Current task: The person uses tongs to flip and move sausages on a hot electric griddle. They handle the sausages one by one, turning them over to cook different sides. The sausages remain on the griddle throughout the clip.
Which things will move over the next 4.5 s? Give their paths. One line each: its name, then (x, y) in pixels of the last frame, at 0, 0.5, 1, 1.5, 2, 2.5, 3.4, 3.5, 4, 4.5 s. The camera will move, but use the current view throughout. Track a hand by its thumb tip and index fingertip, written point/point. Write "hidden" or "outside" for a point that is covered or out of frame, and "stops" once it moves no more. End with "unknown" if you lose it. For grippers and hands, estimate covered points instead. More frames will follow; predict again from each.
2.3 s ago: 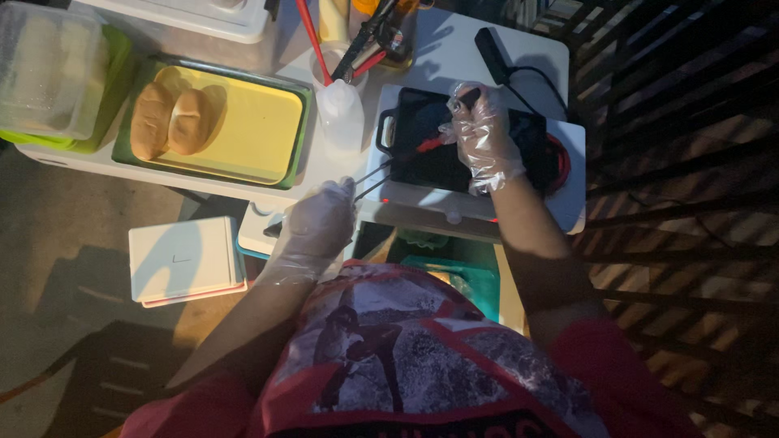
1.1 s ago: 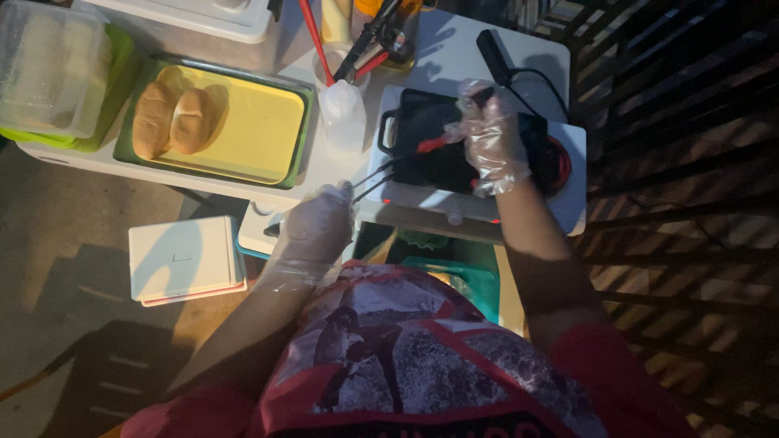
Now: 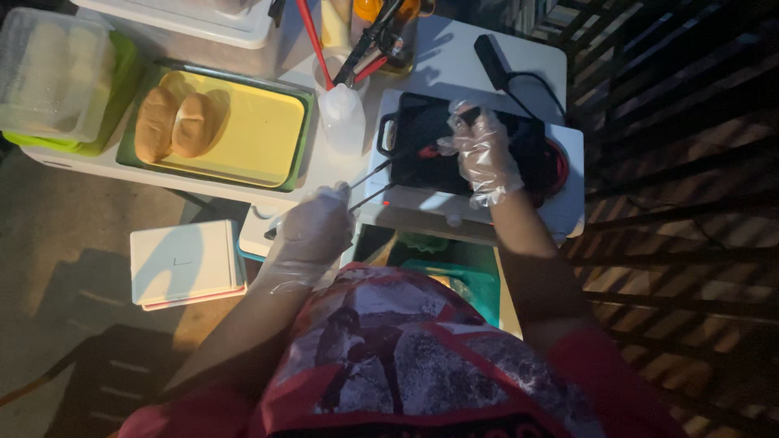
metal tongs with black tips: (371, 185) (376, 178) (382, 195) (376, 199) (375, 193) (392, 175) stops
black-handled knife: (460, 128) (466, 120) (496, 139) (479, 137) (475, 130) (490, 123) (465, 121) (477, 117) (481, 109) (491, 100)
red sausage: (436, 150) (438, 144) (445, 137) (441, 143) (440, 142) (445, 136) stops
left hand: (348, 208)/(342, 198) (348, 197)/(345, 197) (344, 231)/(356, 231) (342, 227)/(353, 232) (359, 219)/(344, 206) (372, 194)/(368, 190) stops
right hand: (456, 127)/(458, 112) (459, 121)/(464, 105) (516, 137)/(518, 121) (483, 135)/(487, 124) (484, 127)/(490, 112) (493, 119)/(500, 108) (469, 119)/(471, 110) (500, 100)/(492, 93) (483, 104)/(487, 89) (494, 94)/(498, 74)

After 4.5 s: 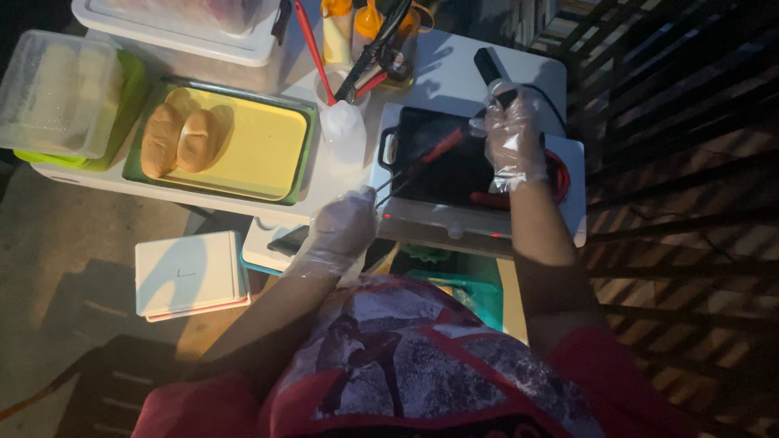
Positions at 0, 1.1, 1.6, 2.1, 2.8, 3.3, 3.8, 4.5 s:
metal tongs with black tips: (392, 185) (391, 184) (380, 192) (379, 194) (378, 193) (378, 207) (381, 209) (384, 186)
black-handled knife: (489, 111) (469, 130) (473, 135) (447, 139) (495, 140) (496, 180) (508, 176) (504, 185)
red sausage: (444, 145) (444, 146) (440, 147) (429, 154) (440, 141) (429, 148) (443, 151) (428, 143)
left hand: (370, 204)/(368, 203) (370, 197)/(368, 198) (360, 215)/(354, 213) (360, 215)/(354, 212) (353, 218)/(352, 220) (343, 244)/(360, 246) (344, 239)/(349, 252) (364, 205)/(362, 200)
right hand: (492, 104)/(495, 85) (474, 128)/(479, 112) (472, 142)/(481, 123) (446, 140)/(444, 125) (509, 138)/(510, 139) (528, 184)/(533, 168) (519, 186)/(538, 170) (524, 196)/(540, 179)

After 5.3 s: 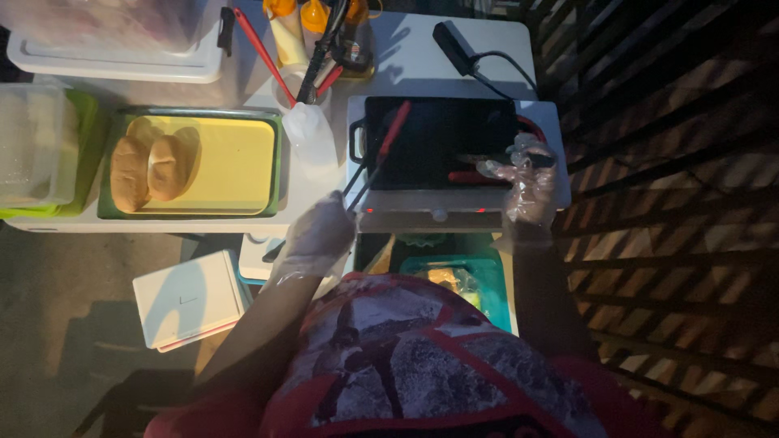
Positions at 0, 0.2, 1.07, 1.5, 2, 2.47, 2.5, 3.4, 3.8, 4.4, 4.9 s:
metal tongs with black tips: (360, 185) (363, 189) (356, 186) (345, 187) (337, 172) (358, 179) (358, 180) (370, 149) (406, 128) (431, 173) (355, 188)
black-handled knife: (494, 159) (490, 158) (512, 164) (517, 166) (530, 165) (551, 182) (551, 181) (557, 188) (558, 190) (563, 186) (534, 178)
red sausage: (394, 129) (396, 131) (412, 136) (414, 176) (417, 175) (416, 178) (414, 178) (422, 147) (446, 127) stops
red sausage: (480, 178) (480, 178) (480, 178) (480, 178) (480, 178) (480, 178) (480, 178) (480, 178) (480, 178) (499, 175) (424, 186)
left hand: (352, 211)/(339, 210) (363, 211)/(346, 207) (337, 205)/(333, 199) (316, 191)/(313, 189) (320, 192)/(311, 170) (343, 191)/(339, 174) (341, 193)/(338, 177) (348, 161)/(345, 153) (388, 139)/(383, 124) (408, 178)/(402, 176) (337, 199)/(336, 185)
right hand: (537, 170)/(534, 144) (506, 170)/(522, 147) (531, 176)/(545, 159) (533, 178)/(544, 165) (561, 172)/(568, 159) (567, 179)/(572, 172) (567, 179)/(574, 172) (565, 187)/(570, 177) (570, 192)/(578, 180) (552, 185)/(578, 179) (527, 193)/(543, 186)

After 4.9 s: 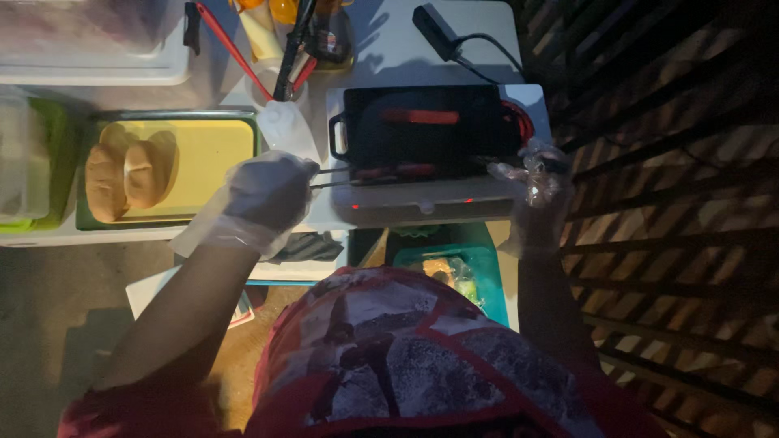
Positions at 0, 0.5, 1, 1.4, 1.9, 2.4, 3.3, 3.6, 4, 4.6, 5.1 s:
metal tongs with black tips: (331, 178) (357, 103) (374, 104) (414, 142) (411, 146) (305, 158) (372, 180) (376, 180) (377, 179) (379, 181) (386, 175)
black-handled knife: (511, 161) (516, 166) (536, 174) (536, 178) (535, 172) (497, 164) (482, 137) (478, 142) (475, 145) (495, 147) (491, 146)
red sausage: (420, 117) (412, 108) (420, 102) (452, 144) (448, 141) (398, 160) stops
red sausage: (397, 172) (376, 162) (376, 162) (376, 162) (376, 162) (376, 162) (363, 167) (363, 169) (361, 171) (357, 171) (369, 156)
left hand: (313, 189)/(311, 175) (343, 115)/(331, 101) (349, 106)/(342, 109) (386, 147)/(382, 149) (397, 152)/(388, 151) (297, 172)/(290, 155) (354, 192)/(354, 178) (353, 181)/(354, 180) (352, 191)/(356, 187) (349, 190)/(354, 184) (367, 189)/(371, 176)
right hand: (505, 175)/(521, 167) (525, 170)/(532, 154) (551, 175)/(558, 168) (559, 179)/(562, 170) (555, 174)/(560, 167) (506, 169)/(515, 159) (505, 123)/(499, 116) (501, 131)/(496, 119) (488, 141)/(487, 128) (497, 148)/(504, 131) (483, 153)/(492, 135)

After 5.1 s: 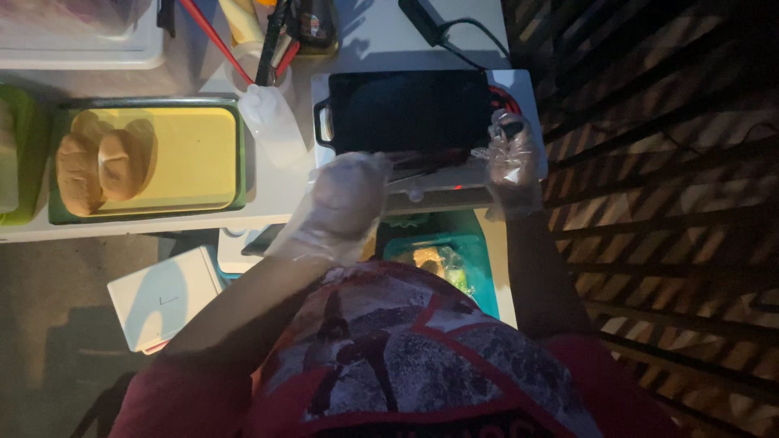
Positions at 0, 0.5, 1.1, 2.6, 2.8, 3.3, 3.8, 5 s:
metal tongs with black tips: (399, 169) (410, 166) (409, 165) (418, 158) (399, 164) (304, 175) (326, 189) (340, 165)
black-handled knife: (500, 137) (534, 129) (522, 129) (537, 129) (523, 136) (510, 150) (548, 197) (482, 191)
left hand: (380, 184)/(383, 171) (387, 177)/(389, 173) (386, 175)/(388, 171) (403, 175)/(399, 170) (377, 174)/(377, 166) (286, 211)/(270, 181) (301, 222)/(293, 196) (318, 191)/(311, 163)
right hand: (493, 145)/(502, 127) (534, 127)/(533, 120) (545, 122)/(533, 106) (527, 138)/(543, 121) (509, 139)/(521, 118) (534, 150)/(541, 141) (548, 239)/(544, 234) (483, 230)/(491, 224)

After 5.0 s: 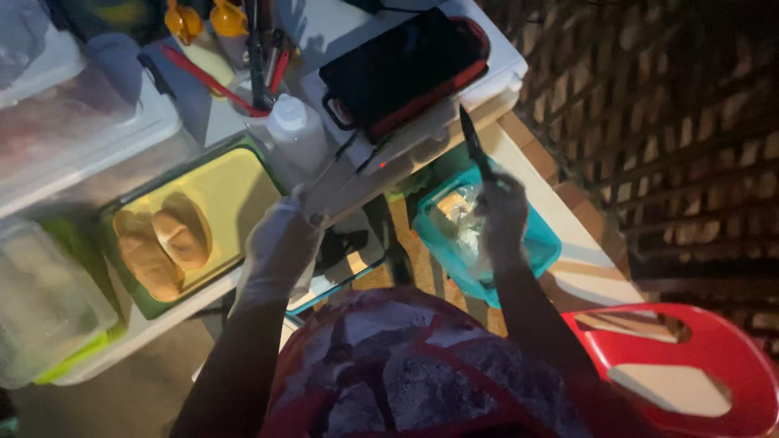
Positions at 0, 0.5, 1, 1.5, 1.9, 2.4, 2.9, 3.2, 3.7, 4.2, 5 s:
metal tongs with black tips: (335, 179) (332, 198) (331, 199) (325, 174) (329, 169) (327, 176) (325, 184) (327, 176) (331, 160) (378, 122) (418, 144)
black-handled knife: (475, 146) (466, 126) (464, 122) (454, 138) (455, 139) (445, 132) (438, 136) (441, 130) (393, 158) (348, 171) (312, 195)
red sausage: (398, 117) (398, 117) (398, 117) (399, 134) (378, 120) (350, 118) (350, 121) (345, 114) (375, 111) stops
left hand: (324, 211)/(307, 188) (338, 229)/(317, 203) (336, 227)/(319, 205) (330, 207)/(317, 185) (327, 188)/(315, 178) (320, 199)/(317, 198) (326, 203)/(319, 213) (326, 206)/(317, 204) (346, 213)/(342, 202) (390, 197)/(397, 195) (328, 220)/(331, 216)
right hand: (490, 183)/(495, 174) (490, 153)/(494, 140) (485, 149)/(489, 139) (477, 168)/(479, 156) (474, 163)/(474, 150) (468, 160)/(468, 145) (462, 162)/(459, 149) (468, 158)/(463, 144) (407, 204)/(398, 190) (427, 229)/(396, 170) (441, 189)/(439, 184)

